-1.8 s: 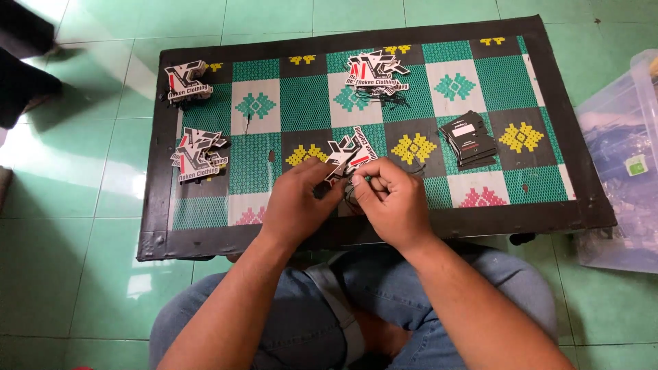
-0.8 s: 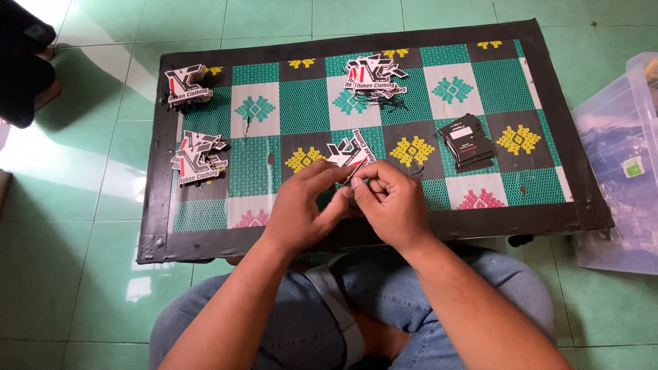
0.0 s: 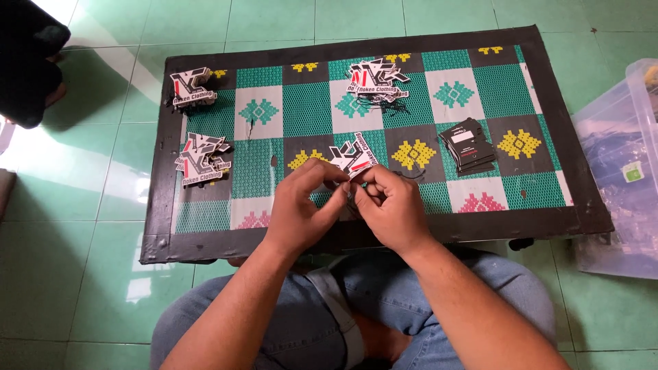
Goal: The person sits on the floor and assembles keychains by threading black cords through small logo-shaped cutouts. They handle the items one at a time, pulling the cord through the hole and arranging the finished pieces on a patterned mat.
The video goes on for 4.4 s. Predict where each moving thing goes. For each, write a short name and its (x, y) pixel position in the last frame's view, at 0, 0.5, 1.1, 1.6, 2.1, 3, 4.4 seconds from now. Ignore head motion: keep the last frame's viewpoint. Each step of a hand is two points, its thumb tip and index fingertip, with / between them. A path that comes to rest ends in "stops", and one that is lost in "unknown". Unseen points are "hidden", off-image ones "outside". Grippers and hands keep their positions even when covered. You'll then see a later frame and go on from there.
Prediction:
logo-shaped cutout tag: (355, 179) (345, 195) (345, 194) (341, 204) (359, 207) stops
thin black cord: (350, 184) (338, 181) (317, 171) (342, 187) (360, 189) (357, 191) (354, 189)
left hand: (349, 184)/(348, 180) (321, 169)/(325, 168) (280, 153)/(283, 152) (330, 178)/(328, 174) (353, 193)/(355, 187) (329, 186)/(342, 168) (330, 186)/(339, 182)
right hand: (357, 185)/(358, 191) (348, 188)/(350, 191) (353, 190)/(350, 193) (353, 192)/(347, 187) (371, 176)/(353, 176) (402, 162)/(349, 176) (367, 195)/(349, 173)

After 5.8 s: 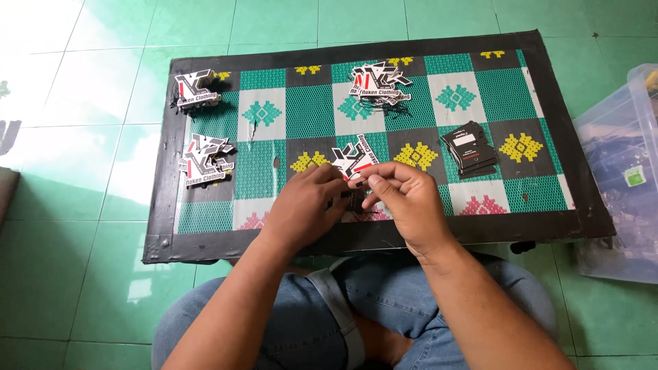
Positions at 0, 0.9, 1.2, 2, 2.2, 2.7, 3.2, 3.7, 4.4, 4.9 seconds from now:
logo-shaped cutout tag: (356, 201) (355, 199) (355, 204) (352, 206) (351, 207) (339, 231) (333, 231) (369, 174) (367, 179) (237, 130)
thin black cord: (356, 183) (357, 180) (357, 186) (355, 186) (354, 189) (334, 195) (334, 193) (382, 183) (396, 173) hidden
left hand: (346, 200)/(345, 193) (345, 187)/(351, 179) (349, 192)/(354, 182) (346, 191)/(351, 185) (345, 192)/(351, 184) (329, 178)/(331, 172) (319, 171)/(320, 164) (350, 186)/(350, 180) (364, 201)/(363, 195) (235, 149)/(234, 150)
right hand: (368, 177)/(360, 174) (362, 183)/(359, 175) (358, 185)/(356, 180) (354, 187)/(352, 186) (357, 187)/(352, 184) (340, 213)/(336, 207) (348, 212)/(344, 209) (396, 164)/(395, 159) (391, 165)/(390, 161) (382, 168)/(375, 163)

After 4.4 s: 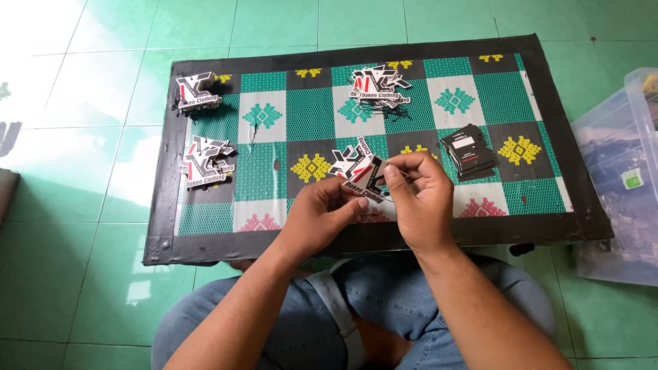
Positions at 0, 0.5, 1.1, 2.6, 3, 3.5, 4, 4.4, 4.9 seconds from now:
logo-shaped cutout tag: (367, 181) (239, 131) (193, 157) (202, 160) stops
logo-shaped cutout tag: (352, 159) (352, 159) (352, 159) (355, 171) (354, 170) (348, 168) (305, 143) (314, 147) (312, 152)
left hand: (364, 202)/(363, 197) (236, 151)/(235, 152) (190, 172)/(194, 185) (339, 190)/(335, 163) (335, 182)/(335, 175) (339, 173)/(337, 175) (282, 148)/(286, 153) (288, 152)/(291, 154) (289, 156)/(296, 163)
right hand: (391, 166)/(389, 162) (381, 169)/(374, 165) (388, 166)/(383, 164) (364, 183)/(359, 149) (364, 182)/(360, 151) (358, 184)/(349, 158) (332, 213)/(335, 198) (329, 212)/(338, 209) (341, 200)/(344, 200)

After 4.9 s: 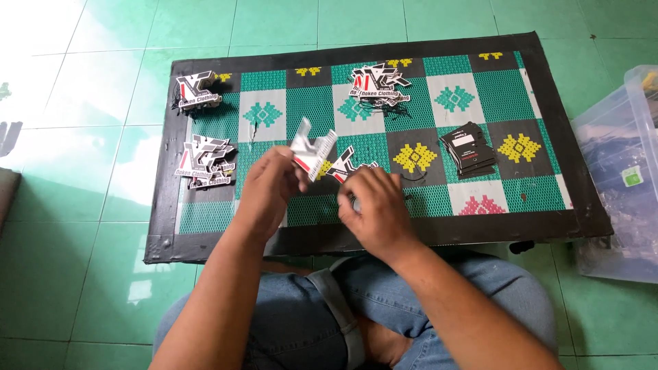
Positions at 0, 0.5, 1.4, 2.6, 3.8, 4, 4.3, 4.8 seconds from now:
logo-shaped cutout tag: (314, 150) (351, 182) (316, 156) (362, 198) stops
thin black cord: hidden hidden (344, 192) (374, 174) (353, 180) stops
left hand: (290, 155)/(297, 162) (331, 178)/(338, 185) (289, 152)/(296, 157) (337, 185)/(339, 191) (344, 178)/(343, 179) (345, 178)/(343, 181) (352, 186)/(350, 186) (349, 186)/(356, 182)
right hand: (342, 199)/(345, 198) (344, 196)/(358, 197) (350, 200)/(354, 202) (383, 167)/(373, 163) (360, 182)/(359, 177) (361, 181)/(362, 177) (363, 180)/(371, 160) (364, 180)/(367, 163)

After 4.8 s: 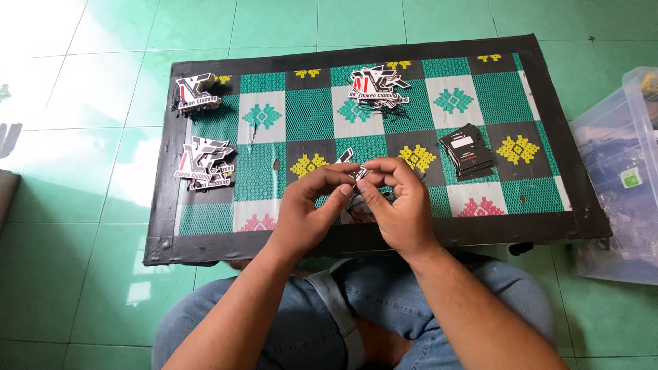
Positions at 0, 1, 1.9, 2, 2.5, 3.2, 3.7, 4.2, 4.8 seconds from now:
logo-shaped cutout tag: (360, 197) (359, 200) (356, 207) (354, 208) (348, 223) (345, 203) (341, 197) (331, 191) (330, 195)
thin black cord: (357, 181) (358, 179) (346, 187) (342, 186) (329, 183) (355, 188) (355, 192) (355, 184) (347, 200)
left hand: (348, 187)/(355, 183) (354, 189)/(345, 172) (335, 182)/(334, 172) (333, 180)/(332, 170) (304, 161)/(296, 152) (316, 170)/(316, 157) (355, 201)/(351, 167) (331, 185)/(334, 186) (333, 189)/(337, 188)
right hand: (363, 181)/(366, 164) (358, 183)/(357, 169) (349, 186)/(351, 185) (347, 187)/(348, 187) (350, 202)/(345, 205) (356, 187)/(352, 191) (352, 186)/(349, 190) (367, 180)/(354, 177) (344, 211)/(328, 170)

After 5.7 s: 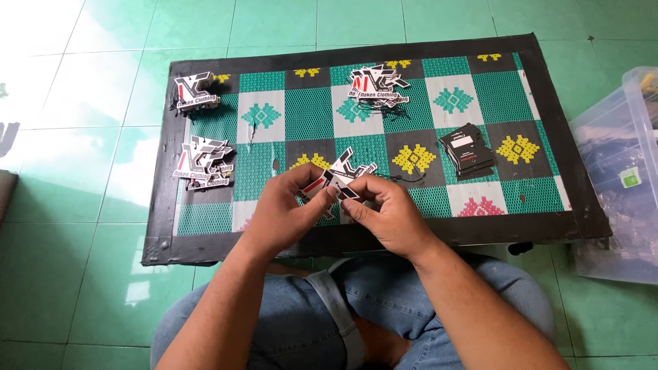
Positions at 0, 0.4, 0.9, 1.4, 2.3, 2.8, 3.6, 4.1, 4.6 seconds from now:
logo-shaped cutout tag: (328, 192) (315, 188) (318, 188) (317, 187) (327, 196) (321, 192) (311, 186) (304, 194) (315, 203)
left hand: (330, 188)/(332, 184) (318, 183)/(321, 180) (319, 185)/(321, 180) (320, 186)/(322, 182) (327, 195)/(331, 192) (324, 189)/(329, 187) (312, 183)/(313, 182) (307, 194)/(312, 191) (321, 197)/(323, 201)
right hand: (341, 201)/(339, 197) (346, 200)/(343, 198) (345, 197)/(340, 194) (354, 186)/(346, 201) (347, 199)/(340, 200) (341, 197)/(332, 205) (351, 194)/(343, 202) (361, 188)/(353, 188) (353, 190)/(350, 186)

